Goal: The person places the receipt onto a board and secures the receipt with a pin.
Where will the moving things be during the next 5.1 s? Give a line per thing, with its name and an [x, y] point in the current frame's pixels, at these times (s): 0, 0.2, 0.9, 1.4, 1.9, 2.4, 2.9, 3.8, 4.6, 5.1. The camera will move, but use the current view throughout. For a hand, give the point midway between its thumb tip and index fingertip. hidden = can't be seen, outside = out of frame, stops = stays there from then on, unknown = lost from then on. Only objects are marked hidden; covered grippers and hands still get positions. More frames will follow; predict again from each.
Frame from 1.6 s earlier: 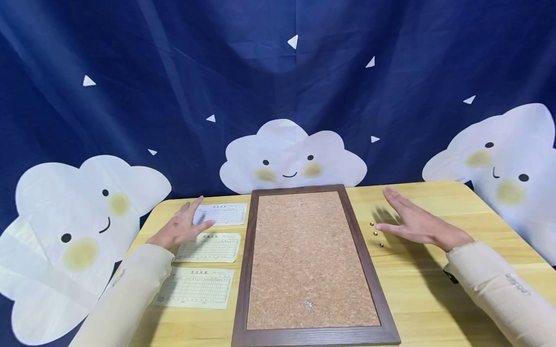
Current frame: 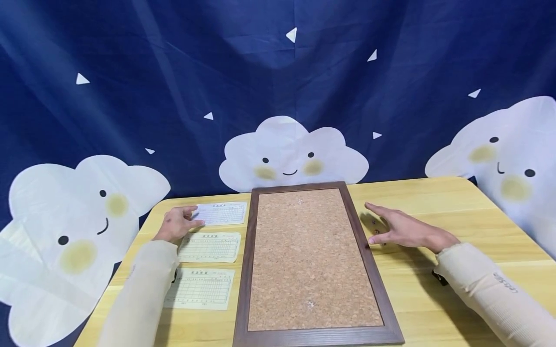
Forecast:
white paper receipt: [220, 213] [220, 213] [220, 213] [220, 213] [218, 212] [217, 211] [215, 210] [221, 203] [234, 199] [238, 198]
left hand: [197, 216] [197, 216] [197, 217] [197, 217] [198, 219] [195, 218] [191, 212] [195, 207] [208, 202] [212, 201]
right hand: [366, 222] [365, 224] [363, 229] [360, 231] stops

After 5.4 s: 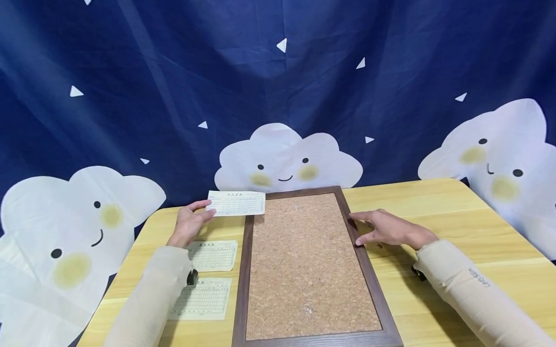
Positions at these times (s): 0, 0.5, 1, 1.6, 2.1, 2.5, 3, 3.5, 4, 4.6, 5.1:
white paper receipt: [235, 203] [241, 203] [245, 202] [249, 200] [252, 198] [256, 198] [260, 197] [264, 195] [268, 195] [274, 193] [278, 192]
left hand: [210, 207] [216, 206] [220, 205] [223, 204] [227, 203] [230, 202] [235, 202] [239, 200] [243, 200] [248, 198] [253, 196]
right hand: [352, 230] [345, 221] [338, 209] [333, 201] [327, 198] [321, 196] [316, 194] [313, 192] [307, 192] stops

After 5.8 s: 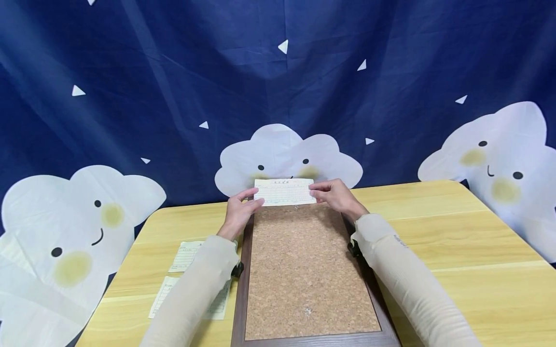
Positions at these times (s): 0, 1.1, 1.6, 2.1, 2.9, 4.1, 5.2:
white paper receipt: [285, 192] [292, 193] [294, 195] [293, 196] [296, 199] [295, 202] [296, 208]
left hand: [259, 195] [266, 197] [268, 200] [267, 202] [270, 204] [270, 206] [270, 211]
right hand: [309, 191] [316, 189] [318, 191] [318, 194] [320, 198] [319, 202] [319, 205]

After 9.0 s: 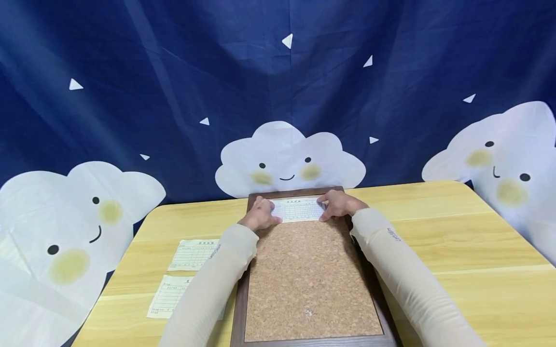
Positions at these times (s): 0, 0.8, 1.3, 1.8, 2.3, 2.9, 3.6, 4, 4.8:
right hand: [318, 211] [319, 211] [317, 212] [316, 211] [319, 211] [323, 211] [321, 207] [326, 208] [333, 204]

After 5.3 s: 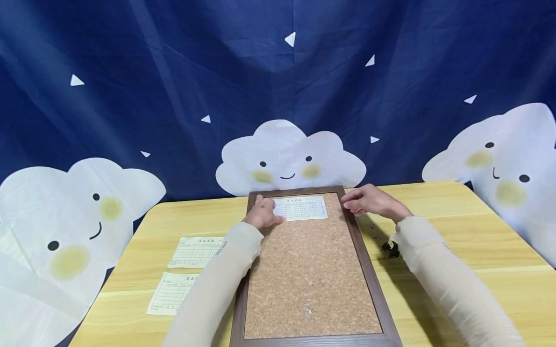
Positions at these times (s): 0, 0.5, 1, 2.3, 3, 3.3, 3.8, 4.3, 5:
small metal thumbtack: [372, 227] [372, 227] [372, 227] [371, 227] [371, 226] [372, 226] [370, 222] [365, 211] [354, 202]
right hand: [343, 204] [358, 203] [367, 205] [372, 230] [371, 230] [371, 229] [370, 224] [366, 212] [354, 202]

